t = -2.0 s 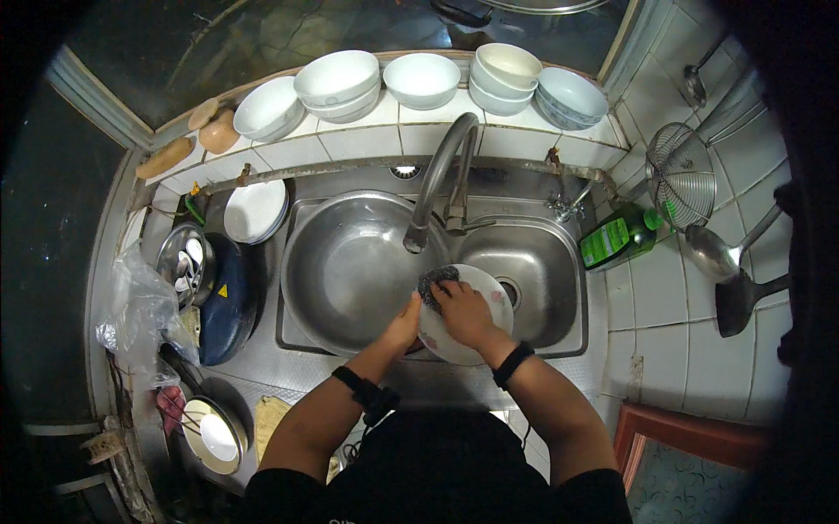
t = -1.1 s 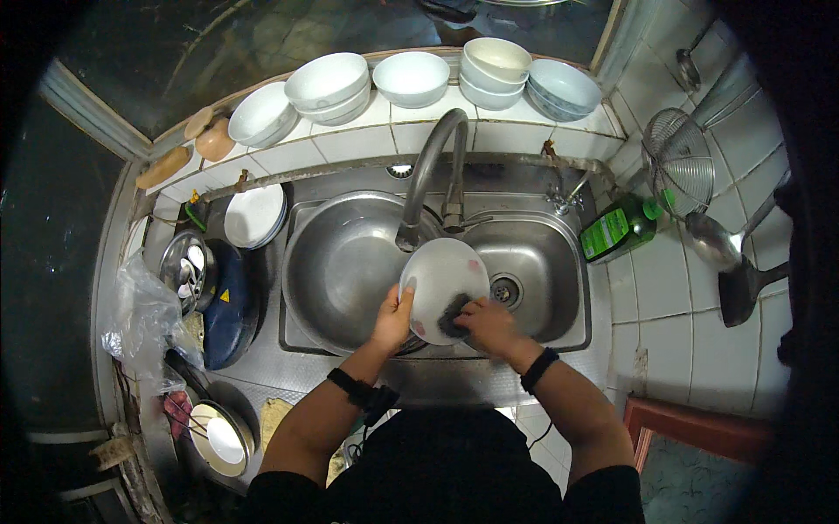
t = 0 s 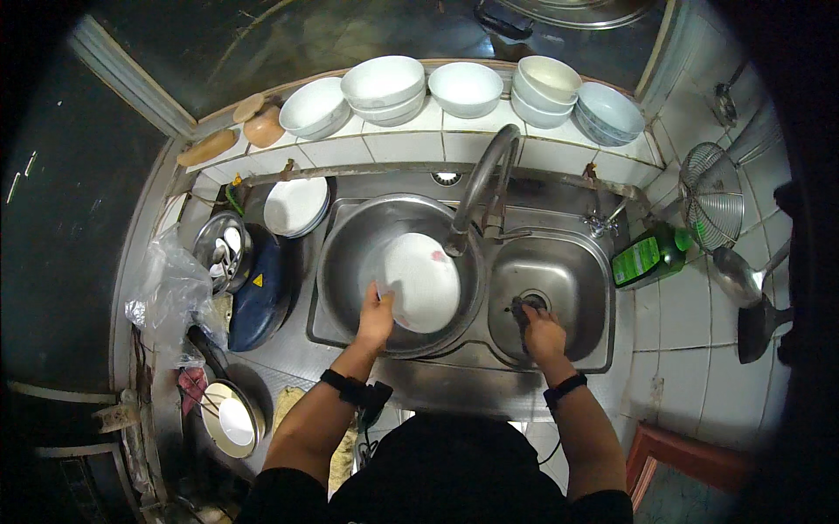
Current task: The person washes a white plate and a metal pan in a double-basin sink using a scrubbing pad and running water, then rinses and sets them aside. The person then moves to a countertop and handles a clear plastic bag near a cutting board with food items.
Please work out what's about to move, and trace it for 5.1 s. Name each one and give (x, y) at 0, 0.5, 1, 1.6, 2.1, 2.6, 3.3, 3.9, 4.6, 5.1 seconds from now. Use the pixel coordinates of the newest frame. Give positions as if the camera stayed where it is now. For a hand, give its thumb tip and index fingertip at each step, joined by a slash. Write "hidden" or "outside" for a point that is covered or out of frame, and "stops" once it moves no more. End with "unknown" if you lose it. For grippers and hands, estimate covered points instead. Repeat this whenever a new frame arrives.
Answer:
white plate with pink flowers: (417, 282) (415, 290) (423, 271) (423, 285) (426, 304) (426, 308) (413, 289) (442, 296) (387, 301) (395, 293)
steel wool scrubbing pad: (523, 310) (503, 325) (503, 323) (458, 300) (445, 270) (429, 263) (480, 302) (459, 294) (436, 285) (375, 289)
left hand: (390, 293)/(387, 280) (387, 296)/(382, 290) (415, 303)/(415, 303) (409, 312)/(408, 303) (399, 326)/(398, 311) (399, 327)/(399, 314) (391, 311)/(388, 299) (417, 308)/(411, 301) (379, 313)/(379, 303) (383, 311)/(384, 295)
right hand: (531, 326)/(525, 307) (514, 336)/(509, 320) (517, 336)/(511, 320) (468, 317)/(464, 300) (446, 292)/(441, 282) (434, 287)/(425, 269) (491, 312)/(483, 298) (473, 294)/(479, 282) (446, 293)/(443, 270) (391, 318)/(372, 301)

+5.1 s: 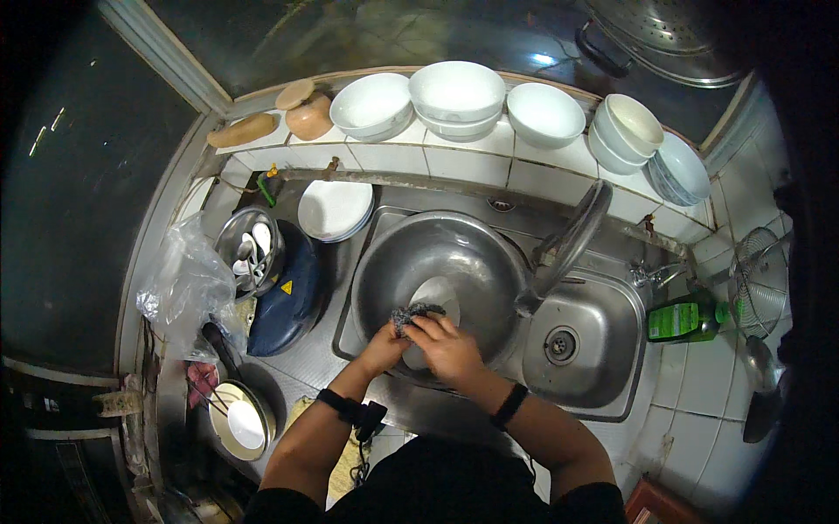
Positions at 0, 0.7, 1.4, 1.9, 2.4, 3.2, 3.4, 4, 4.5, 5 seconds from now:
white plate with pink flowers: (433, 318) (430, 324) (427, 312) (449, 312) (495, 330) (514, 323) (513, 319) (495, 312) (480, 306) (490, 325)
steel wool scrubbing pad: (416, 316) (470, 298) (464, 332) (546, 281) (547, 297) (555, 305) (521, 303) (499, 320) (488, 329) (539, 313)
left hand: (418, 336)/(421, 318) (414, 330)/(420, 323) (388, 305)/(400, 303) (401, 313)/(414, 314) (457, 320)/(466, 329) (483, 317)/(488, 326) (484, 316)/(491, 319) (458, 305)/(465, 304) (441, 314)/(451, 308) (446, 322)/(457, 320)
right hand: (428, 348)/(411, 329) (476, 307)/(473, 286) (474, 359)/(463, 349) (561, 292)/(563, 271) (552, 323)/(557, 303) (547, 325)/(560, 295) (510, 348)/(518, 309) (496, 362)/(494, 329) (487, 370)/(485, 345) (538, 322)/(543, 293)

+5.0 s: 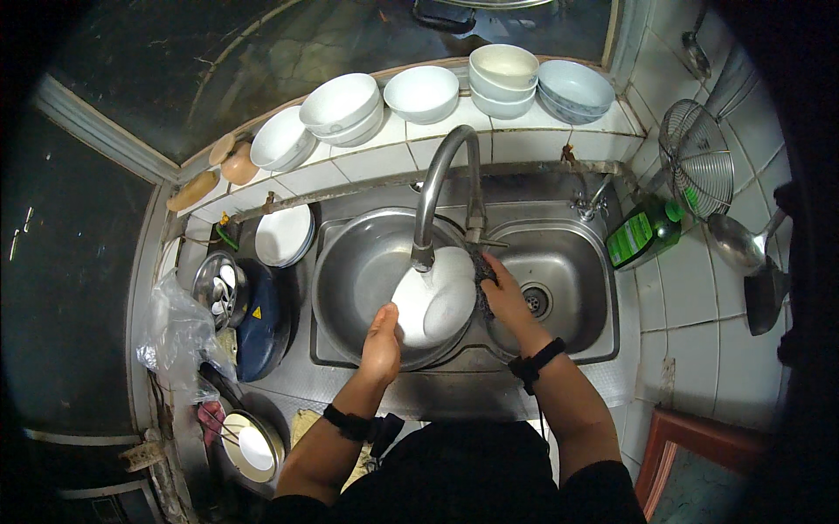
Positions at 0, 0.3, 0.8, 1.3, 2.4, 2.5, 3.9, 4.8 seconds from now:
white plate with pink flowers: (434, 297) (441, 298) (436, 310) (426, 292) (477, 316) (478, 317) (446, 304) (454, 300)
steel wool scrubbing pad: (482, 274) (438, 272) (497, 329) hidden (418, 313) (420, 312) (458, 273) (422, 302)
left hand: (390, 305)/(402, 301) (413, 304)/(421, 312) (430, 363)/(430, 351) (404, 328)/(405, 318) (441, 333)/(441, 324) (441, 333)/(441, 324) (418, 319)/(418, 312) (432, 333)/(434, 318)
right hand: (482, 283)/(482, 255) (454, 309)/(438, 276) (479, 296)/(471, 286) (468, 287)/(469, 273) (438, 322)/(432, 313) (440, 318)/(435, 309) (473, 300)/(464, 295) (443, 330)/(426, 317)

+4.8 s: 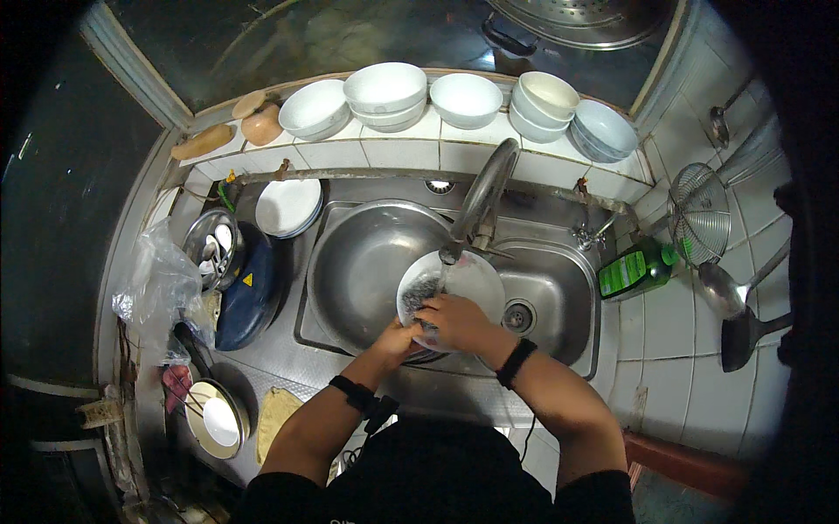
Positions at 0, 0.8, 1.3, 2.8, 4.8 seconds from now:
white plate with pink flowers: (450, 301) (444, 290) (423, 300) (388, 287) (291, 202)
steel wool scrubbing pad: (421, 297) (423, 311) (491, 271) (507, 328) (525, 329)
left hand: (424, 329)/(427, 316) (398, 296)/(420, 300) (397, 319)/(396, 311) (361, 317)/(355, 274) (303, 216)/(301, 219)
right hand: (437, 328)/(422, 312) (432, 337)/(420, 323) (501, 277)/(495, 265) (513, 336)/(508, 326) (545, 317)/(542, 312)

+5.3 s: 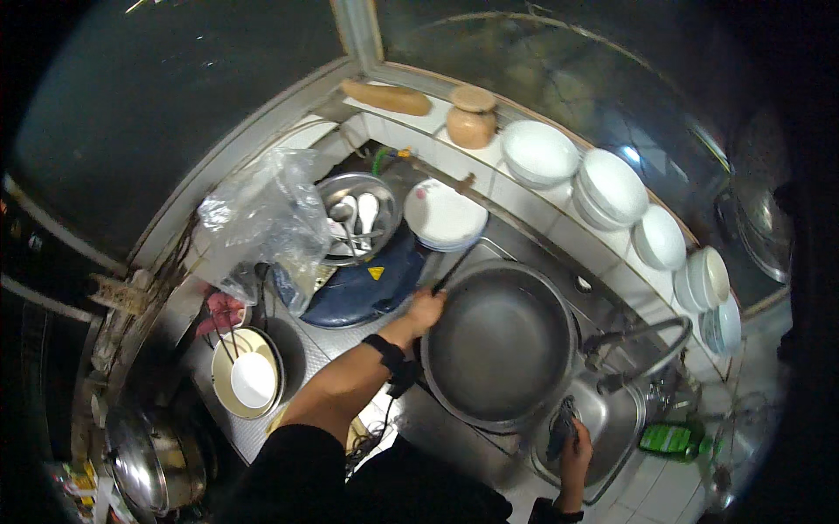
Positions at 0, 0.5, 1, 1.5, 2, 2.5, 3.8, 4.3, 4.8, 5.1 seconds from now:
steel wool scrubbing pad: (561, 426) (539, 435) (584, 412) (595, 383) (585, 426) hidden hidden hidden hidden hidden
large round metal pan: (498, 345) (503, 347) (523, 368) (557, 392) (572, 396) (580, 399) (579, 402) (574, 401) stops
left hand: (445, 292)/(432, 288) (429, 315)/(426, 295) (437, 344)/(440, 316) (479, 386)/(480, 340) (578, 481)/(590, 421) (587, 489)/(603, 430) (588, 488)/(607, 429) (580, 491)/(598, 429) (584, 488)/(606, 429) (578, 485)/(598, 419)
right hand: (571, 438)/(573, 422) (550, 444)/(555, 425) (589, 426)/(595, 409) (604, 385)/(609, 373) (596, 422)/(597, 407) (569, 464)/(568, 453) (575, 424)/(576, 411) (558, 446)/(557, 432) (571, 434)/(571, 419) (564, 472)/(565, 457)

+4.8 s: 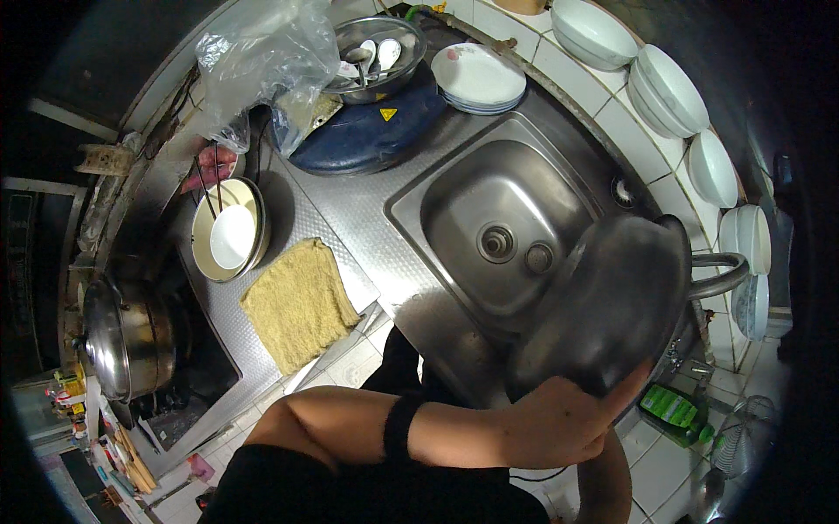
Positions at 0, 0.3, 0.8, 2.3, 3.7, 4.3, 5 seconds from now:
steel wool scrubbing pad: hidden hidden hidden (502, 284) (543, 261) (543, 261) (563, 328)
large round metal pan: (603, 314) (603, 305) (591, 289) (526, 238) (521, 226) (517, 234) (546, 338)
left hand: (599, 432)/(646, 356) (594, 426)/(641, 337) (576, 392)/(605, 314) (458, 198)/(470, 171) (576, 304)/(577, 300) (432, 209)/(421, 182) (503, 355)/(491, 278)
right hand: (581, 363)/(584, 344) (564, 407)/(569, 388) (546, 351)/(549, 331) (502, 319)/(503, 300) (603, 320)/(591, 314) (561, 314)/(567, 312) (578, 412)/(572, 407)

